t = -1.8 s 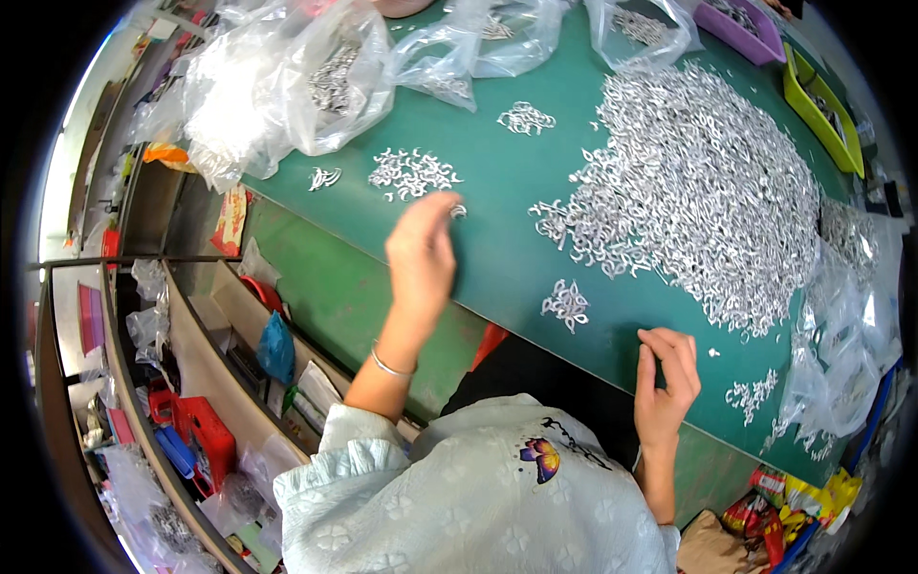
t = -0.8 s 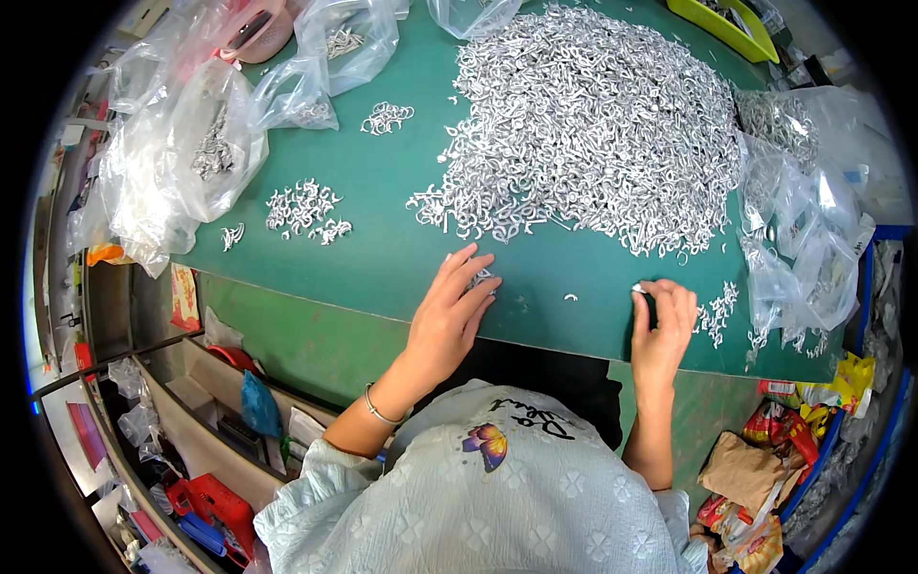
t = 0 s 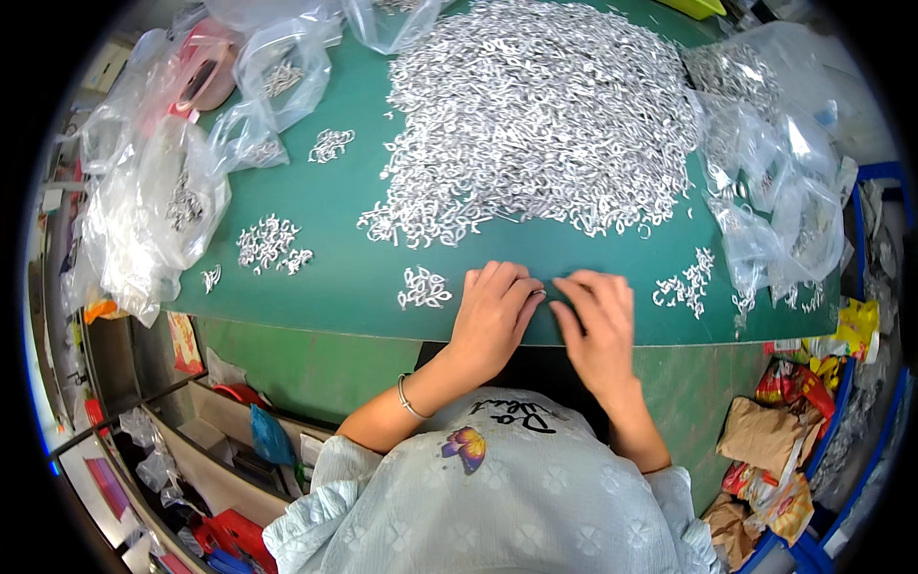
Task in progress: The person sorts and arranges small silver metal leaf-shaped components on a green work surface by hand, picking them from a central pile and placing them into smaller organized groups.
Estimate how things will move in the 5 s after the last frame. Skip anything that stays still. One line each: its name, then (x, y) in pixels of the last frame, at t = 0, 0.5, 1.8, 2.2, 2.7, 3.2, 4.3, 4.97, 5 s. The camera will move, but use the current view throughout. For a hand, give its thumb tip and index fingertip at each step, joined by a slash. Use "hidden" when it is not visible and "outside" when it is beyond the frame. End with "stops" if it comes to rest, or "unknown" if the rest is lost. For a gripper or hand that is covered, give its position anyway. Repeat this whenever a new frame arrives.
left hand: (535, 299)/(538, 286) (504, 296)/(514, 273) (513, 283)/(531, 250) (519, 289)/(530, 255) (523, 296)/(535, 264) (527, 308)/(535, 265) (497, 301)/(504, 269) (498, 282)/(507, 256) (498, 284)/(507, 260)
right hand: (559, 301)/(563, 281) (554, 311)/(558, 298) (581, 309)/(595, 259) (591, 296)/(605, 251) (574, 308)/(586, 258) (564, 328)/(571, 267) (546, 365)/(550, 305) (585, 339)/(592, 304) (594, 329)/(601, 298)

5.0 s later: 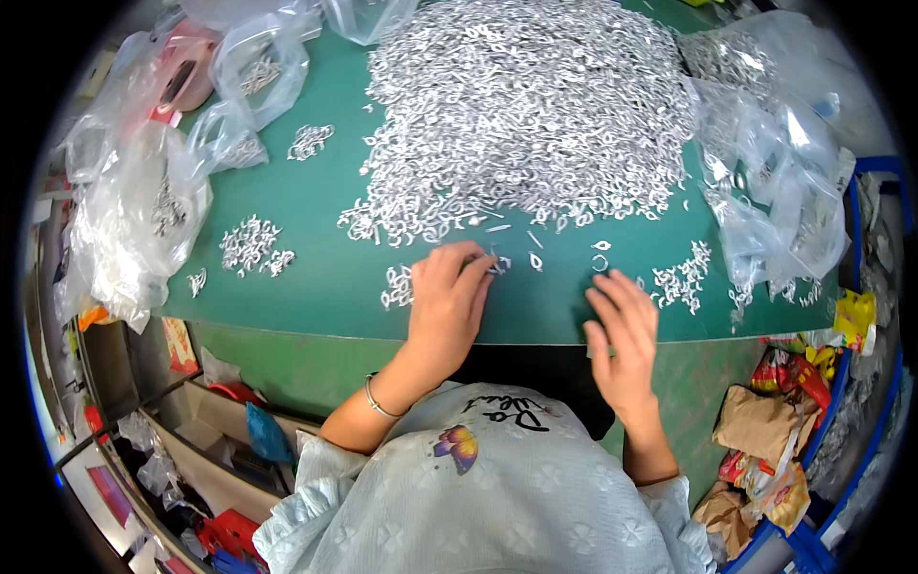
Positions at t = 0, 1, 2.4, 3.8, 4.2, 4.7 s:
thin curved silver strip: hidden (490, 256) (490, 257) (490, 257) (490, 257) (526, 250)
small clear plastic bag: (746, 244) (746, 244) (742, 248) (736, 228) stops
left hand: (485, 281)/(493, 257) (490, 286)/(498, 266) (473, 284)/(488, 266) (484, 281)/(497, 267) (476, 277)/(480, 257) (463, 284)/(471, 263)
right hand: (585, 326)/(592, 294) (578, 334)/(601, 286) (751, 299)/(758, 290) (745, 270)/(770, 258) (535, 280)/(530, 254) (534, 274)/(532, 256)

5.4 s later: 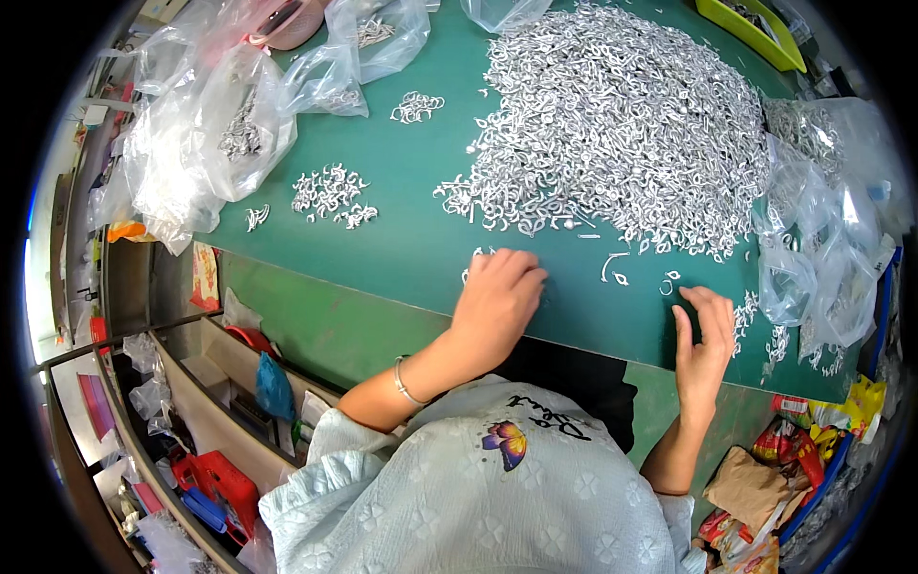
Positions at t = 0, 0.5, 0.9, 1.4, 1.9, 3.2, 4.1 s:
left hand: (536, 291)/(548, 276) (519, 291)/(539, 276) (393, 216)/(391, 206) (484, 242)/(485, 232) (446, 222)/(449, 189) (549, 201)/(566, 176) (535, 213)/(545, 197)
right hand: (678, 309)/(685, 294) (652, 304)/(656, 289) (649, 297)/(652, 285) (639, 292)/(642, 279) (522, 250)/(510, 205) (644, 210)/(641, 194) (607, 225)/(610, 215)

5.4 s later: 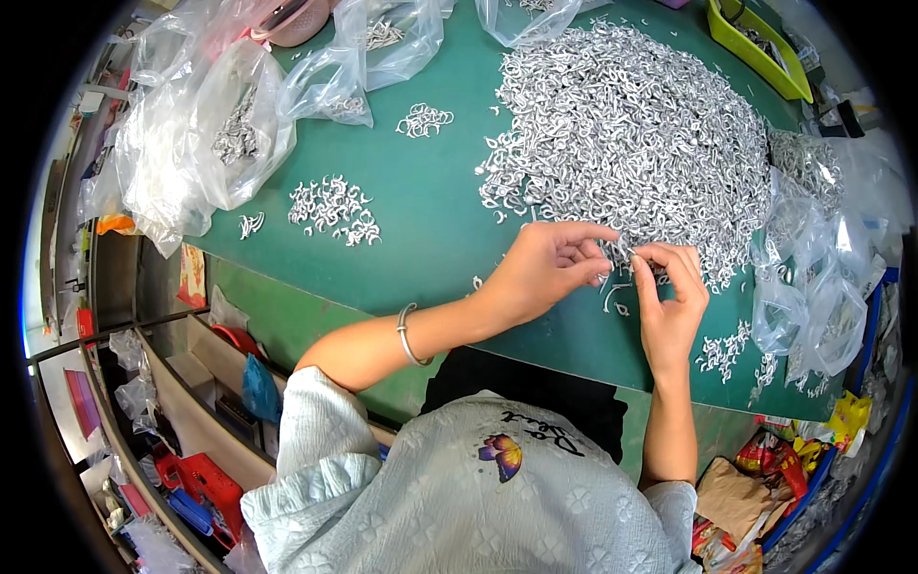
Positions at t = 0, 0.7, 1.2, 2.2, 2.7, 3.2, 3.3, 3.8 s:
tangled silver pieces: (621, 253) (617, 267) (626, 283) (614, 285) (613, 267) hidden hidden hidden
left hand: (603, 267)/(613, 245) (610, 275)/(616, 262) (613, 285)/(619, 278) (596, 292)/(604, 280) (603, 273)/(607, 265) (506, 162)/(506, 158) (456, 131)/(454, 128) (515, 222)/(521, 198)
right hand: (632, 263)/(636, 256) (624, 268)/(623, 259) (625, 279)/(628, 269) (610, 295)/(614, 270) (610, 281)/(612, 260) (626, 276)/(635, 276) (621, 284)/(632, 292) (605, 321)/(603, 306)

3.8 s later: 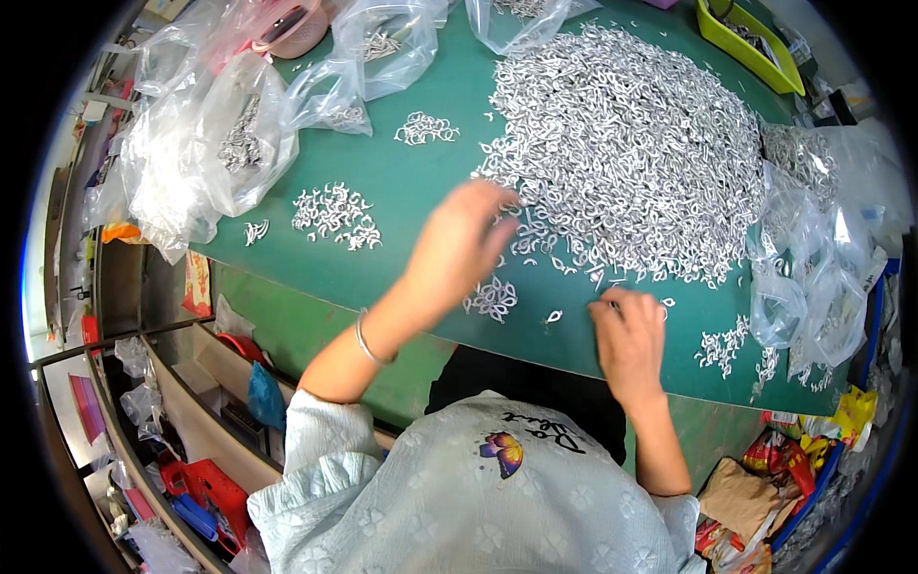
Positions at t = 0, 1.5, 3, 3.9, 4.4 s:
small bunch of silver leaf pieces: (491, 298) (491, 298) (491, 297) (506, 374) (513, 409)
left hand: (510, 225)/(514, 200) (575, 319)/(592, 297) (505, 317)/(512, 299) (456, 322)/(496, 323) (524, 374)/(531, 395)
right hand: (602, 319)/(599, 304) (623, 320)/(627, 296) (575, 323)/(574, 313) (471, 353)/(452, 312) (645, 398)/(650, 385)

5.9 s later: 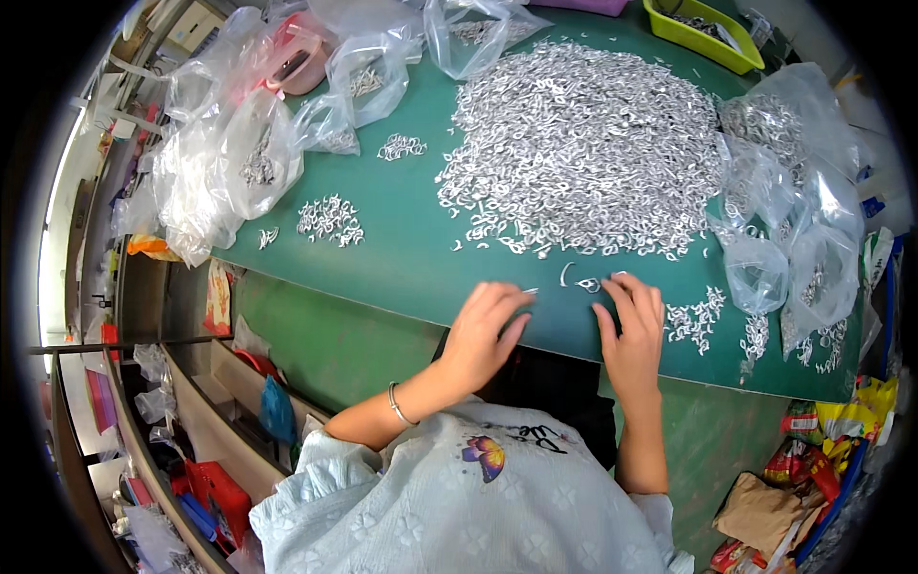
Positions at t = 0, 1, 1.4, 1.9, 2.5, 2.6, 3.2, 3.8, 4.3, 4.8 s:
thin curved silver strip: (565, 273) (364, 252) (304, 249) (283, 242) (261, 233) stops
silver leaf piece: (621, 274) hidden hidden hidden hidden hidden hidden (623, 274) (581, 291) hidden
left hand: (529, 320)/(537, 301) (549, 312)/(555, 276) (312, 240)/(318, 230) (292, 240)/(289, 225) (502, 289)/(506, 276) (502, 292)/(507, 279) (548, 315)/(561, 286) (384, 145)/(392, 132) (546, 319)/(566, 290) (557, 332)/(581, 307)
right hand: (600, 306)/(609, 282) (564, 294)/(561, 284) (584, 287)/(579, 269) (612, 300)/(617, 279) (592, 301)/(600, 271) (593, 298)/(599, 269) (596, 294)/(603, 289) (635, 293)/(635, 280) (605, 310)/(614, 274) (593, 311)/(600, 275)

